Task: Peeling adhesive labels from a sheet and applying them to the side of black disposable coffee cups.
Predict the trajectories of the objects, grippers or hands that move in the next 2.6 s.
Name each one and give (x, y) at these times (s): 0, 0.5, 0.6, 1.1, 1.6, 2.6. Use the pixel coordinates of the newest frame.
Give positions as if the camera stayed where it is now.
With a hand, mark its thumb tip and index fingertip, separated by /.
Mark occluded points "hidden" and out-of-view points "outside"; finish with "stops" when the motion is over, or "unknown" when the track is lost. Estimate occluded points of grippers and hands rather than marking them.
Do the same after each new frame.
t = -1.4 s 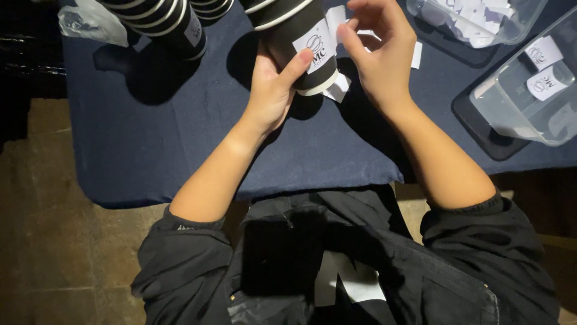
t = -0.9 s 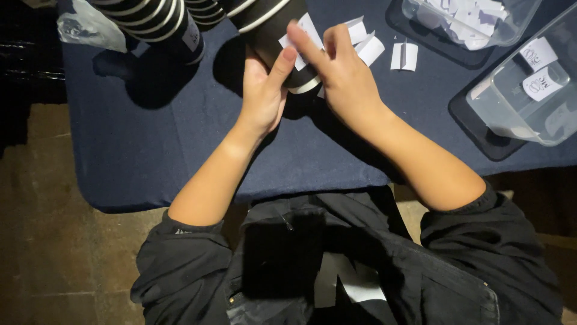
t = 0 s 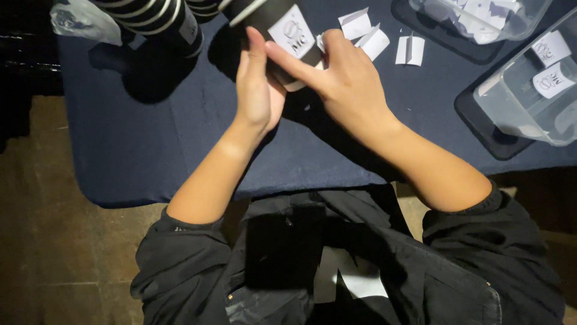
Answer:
black paper cup with MC label: (287, 45) (272, 39) (282, 44) (315, 75) (313, 49) hidden
stack of black paper cups: (245, 6) (292, 19) (301, 22) (346, 34) (411, 22) (318, 56)
left hand: (250, 33)/(277, 15) (225, 16)/outside (238, 19)/outside (343, 94)/(311, 21) (330, 81)/(297, 19) (319, 76)/(267, 4)
right hand: (314, 62)/(271, 48) (434, 29)/(434, 30) unknown

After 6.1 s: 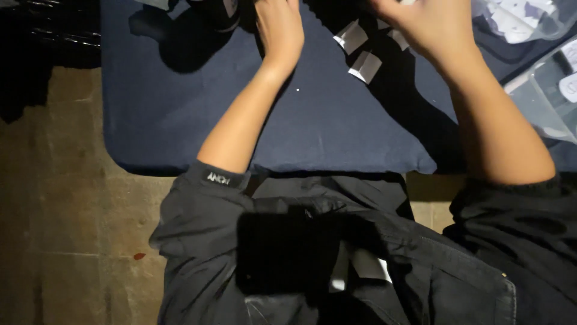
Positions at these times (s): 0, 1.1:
left hand: outside/(286, 3) (373, 18)/outside
right hand: outside/(408, 7) (364, 65)/(358, 48)

